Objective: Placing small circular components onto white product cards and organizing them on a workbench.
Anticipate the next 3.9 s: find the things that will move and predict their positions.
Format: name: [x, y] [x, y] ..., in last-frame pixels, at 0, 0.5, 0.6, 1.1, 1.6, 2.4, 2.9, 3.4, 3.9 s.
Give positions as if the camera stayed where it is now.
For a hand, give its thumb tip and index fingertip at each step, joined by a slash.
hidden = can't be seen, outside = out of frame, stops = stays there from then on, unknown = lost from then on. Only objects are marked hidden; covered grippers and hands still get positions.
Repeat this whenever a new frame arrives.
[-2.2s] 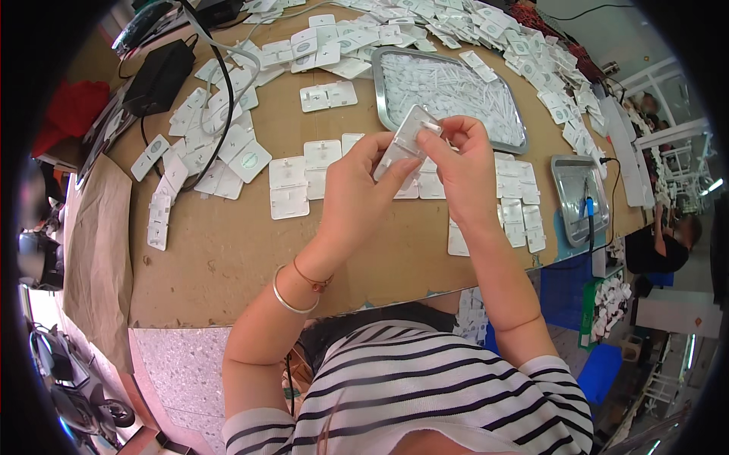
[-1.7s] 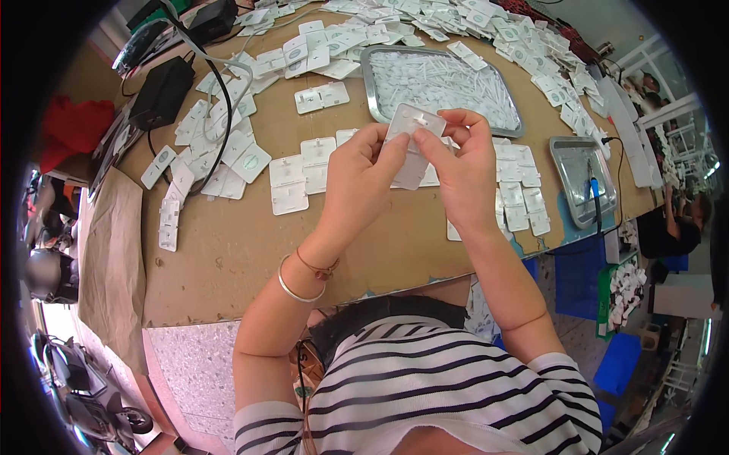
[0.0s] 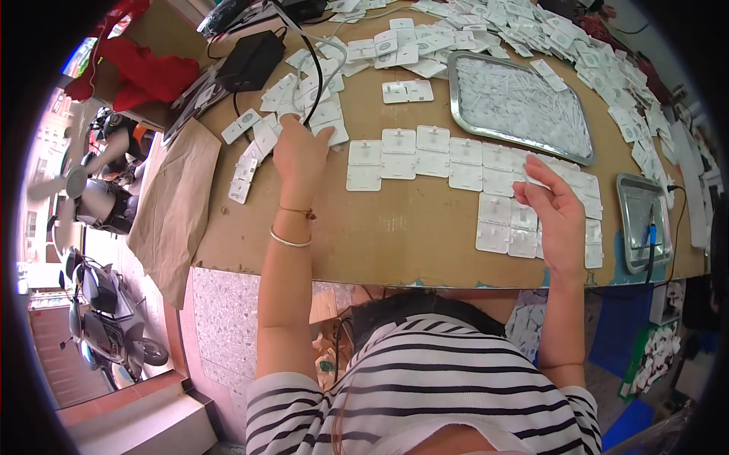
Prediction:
white plastic card: [336, 133] [337, 130] [338, 127] [489, 155] [490, 159] [436, 131] [431, 137] [455, 153] [458, 154]
thin white plastic pin: hidden [507, 184] [505, 186] [482, 157] hidden hidden hidden hidden hidden
left hand: [335, 130]/[296, 129] [336, 125]/[296, 111] [339, 122]/[297, 109] [475, 162]/[469, 144] [478, 166]/[476, 154] [424, 133]/[432, 140] [448, 156]/[440, 149] [440, 151]/[478, 166] [454, 161]/[476, 172]
right hand: [534, 184]/[529, 165] [510, 189]/[509, 187] [507, 192]/[507, 190] [504, 174]/[503, 163] [498, 176]/[505, 167] [505, 104]/[507, 100] [505, 109]/[499, 99] [470, 148]/[472, 146] [473, 140]/[485, 134]

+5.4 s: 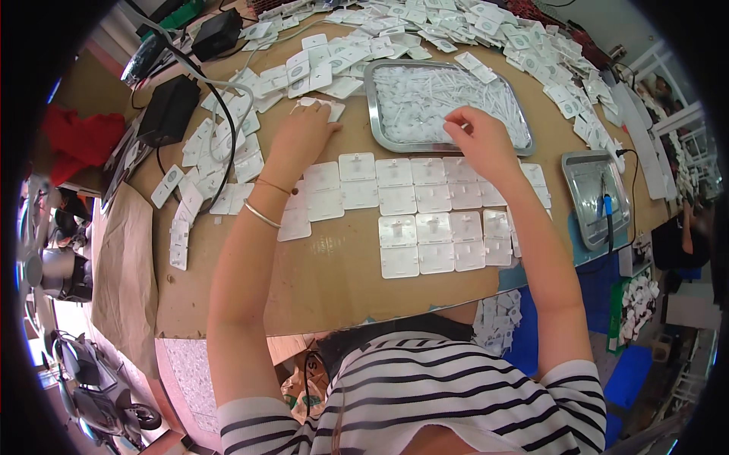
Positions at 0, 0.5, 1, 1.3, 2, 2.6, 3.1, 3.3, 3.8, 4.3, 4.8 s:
white plastic card: [321, 108] [327, 145] [377, 169] [380, 170] [389, 169] [392, 178] [397, 176] [375, 208] [349, 176] [358, 178] [369, 177]
thin white plastic pin: hidden hidden [406, 152] [392, 168] hidden hidden hidden hidden hidden hidden hidden
left hand: [337, 126]/[321, 117] [322, 138]/[331, 129] [378, 175]/[379, 160] [383, 176]/[382, 161] [381, 177]/[387, 167] [386, 185]/[392, 178] [369, 169]/[385, 167] [371, 176]/[395, 179] [352, 163]/[364, 153] [361, 160]/[373, 152] [387, 183]/[385, 159]
right hand: [449, 128]/[450, 123] [415, 108]/[416, 106] [418, 165]/[414, 149] [422, 176]/[417, 160] [409, 179]/[411, 171] [409, 193]/[409, 181] [413, 203]/[412, 191] [414, 203]/[397, 199] [428, 110]/[431, 108] [396, 155]/[396, 149] [404, 166]/[404, 157]

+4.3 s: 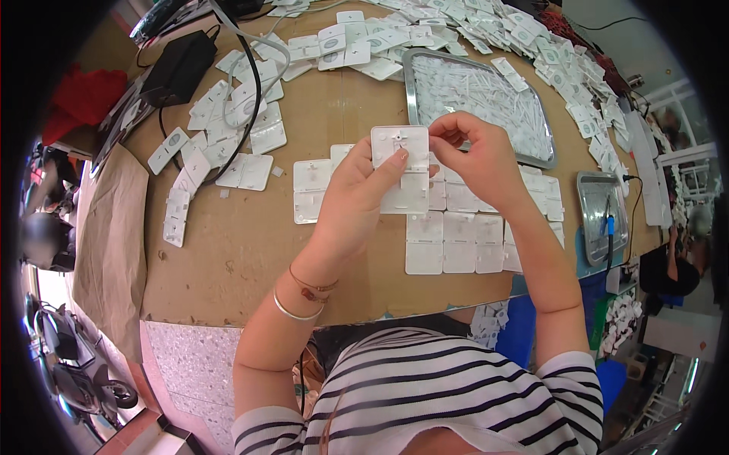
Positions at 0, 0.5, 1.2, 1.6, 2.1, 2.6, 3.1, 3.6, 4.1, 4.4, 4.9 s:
white plastic card: [401, 169] [413, 171] [426, 169] [455, 276] [439, 313] [439, 319] [372, 252] [389, 247] stops
white plastic card: [245, 171] [245, 171] [245, 171] [245, 171] [245, 171] [245, 171] [245, 171] [256, 169] [242, 123] [379, 121] [430, 163]
thin white plastic pin: hidden hidden hidden hidden hidden hidden hidden hidden [459, 100] [464, 105] [428, 168]
left hand: [404, 150]/[412, 143] [429, 179]/[424, 152] [433, 186]/[423, 155] [446, 272]/[444, 243] [434, 313]/[433, 306] [434, 321]/[434, 317] [365, 253]/[340, 237] [240, 182]/[249, 153] [233, 129]/[226, 109] [374, 117]/[369, 97] [425, 171]/[420, 157]
right hand: [431, 149]/[430, 143] [451, 165]/[451, 155] [443, 158]/[459, 136] [474, 266]/[483, 230] [447, 310]/[467, 297] [450, 311]/[468, 301] [439, 309]/[450, 279] [477, 257]/[480, 243] [464, 100]/[471, 96] [471, 107]/[471, 105] [449, 183]/[452, 178]

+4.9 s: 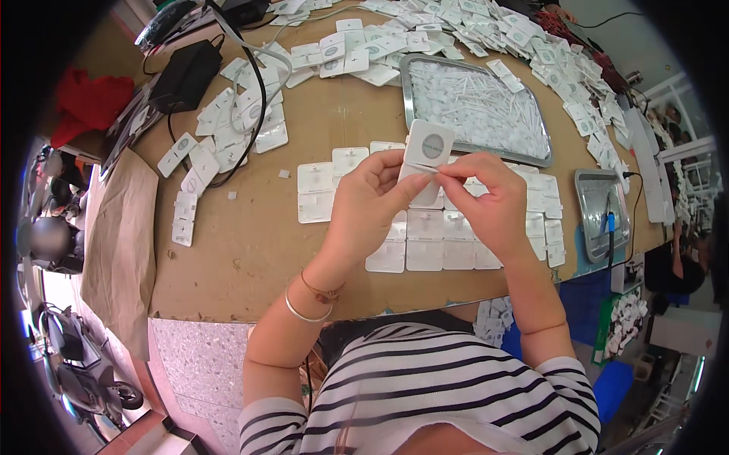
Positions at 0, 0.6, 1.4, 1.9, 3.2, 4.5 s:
white plastic card: [425, 163] [430, 173] [379, 164] [389, 167] [407, 177] [348, 262]
white plastic card: [270, 130] [270, 130] [270, 130] [270, 130] [270, 130] [343, 111]
left hand: [419, 170]/[416, 157] [408, 170]/[413, 166] [378, 155]/[370, 133] [387, 154]/[382, 132] [412, 190]/[411, 149] [334, 117]/[327, 98]
right hand: [444, 181]/[446, 177] [437, 190]/[442, 189] [441, 115]/[442, 110] [449, 128]/[439, 120] [422, 172]/[431, 148] [463, 111]/[462, 103]

